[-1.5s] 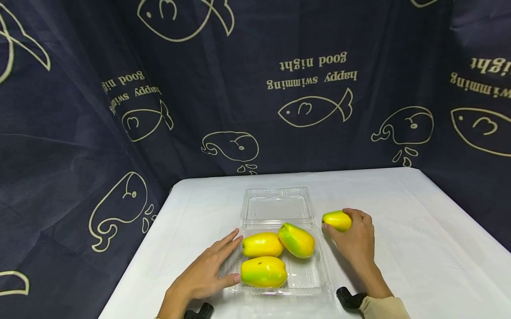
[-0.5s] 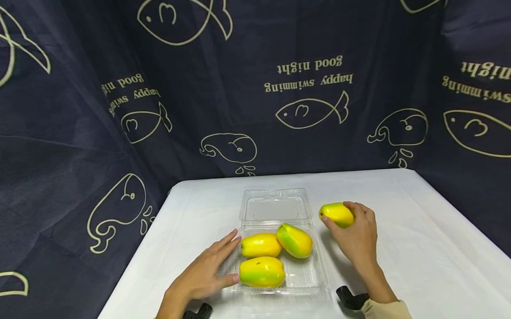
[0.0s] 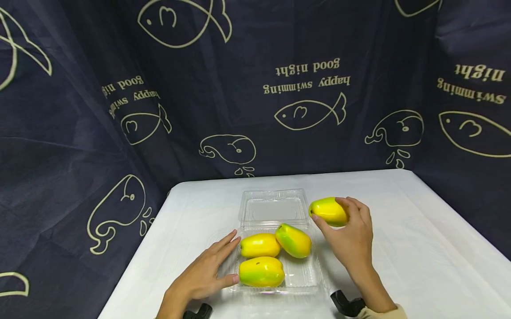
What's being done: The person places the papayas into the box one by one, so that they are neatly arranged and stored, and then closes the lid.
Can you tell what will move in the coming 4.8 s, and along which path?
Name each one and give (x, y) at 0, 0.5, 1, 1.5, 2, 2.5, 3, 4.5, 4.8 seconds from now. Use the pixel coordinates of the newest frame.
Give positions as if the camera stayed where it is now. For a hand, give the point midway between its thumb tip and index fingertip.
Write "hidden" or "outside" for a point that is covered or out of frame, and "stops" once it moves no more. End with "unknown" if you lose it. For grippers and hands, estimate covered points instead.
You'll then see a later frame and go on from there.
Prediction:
yellow-green papaya: (331, 212) (317, 220) (308, 236) (299, 251) (296, 257) (295, 261) (294, 263) stops
right hand: (326, 211) (312, 220) (301, 235) (293, 248) (291, 255) (293, 259) (292, 262) (305, 237) (312, 224)

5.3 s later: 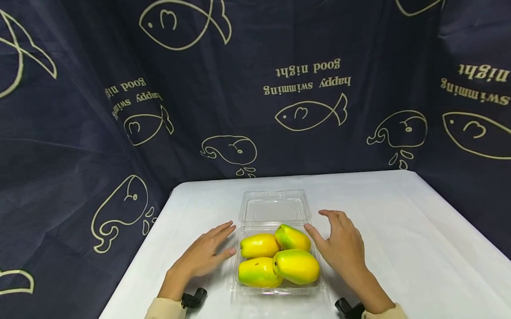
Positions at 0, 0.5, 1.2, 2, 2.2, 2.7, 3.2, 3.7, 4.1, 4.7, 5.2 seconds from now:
clear plastic clamshell box: (277, 248) (277, 248) (277, 247) (277, 242) (276, 241) (275, 237) (274, 237) (274, 241) (274, 244) (274, 255) (272, 261)
left hand: (235, 239) (237, 225) (240, 221) unknown
right hand: (314, 221) (315, 222) (309, 221) (308, 219) (308, 219) (308, 216) (308, 214) (309, 213) (309, 216) (310, 228) (312, 238)

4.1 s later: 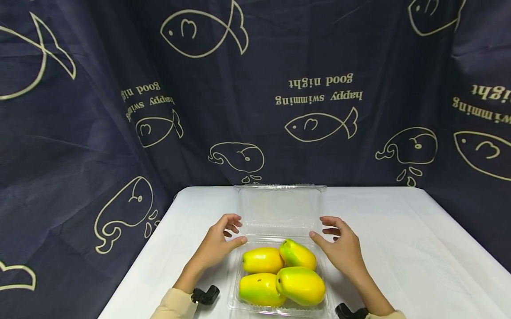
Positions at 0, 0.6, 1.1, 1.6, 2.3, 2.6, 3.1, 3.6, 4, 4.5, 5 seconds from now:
clear plastic clamshell box: (281, 253) (282, 264) (280, 271) stops
left hand: (244, 230) (239, 243) (236, 251) (233, 262) (232, 271) (233, 275) (232, 281) (235, 284) (235, 282) stops
right hand: (317, 226) (319, 239) (320, 249) (323, 259) (327, 271) (329, 275) (327, 284) stops

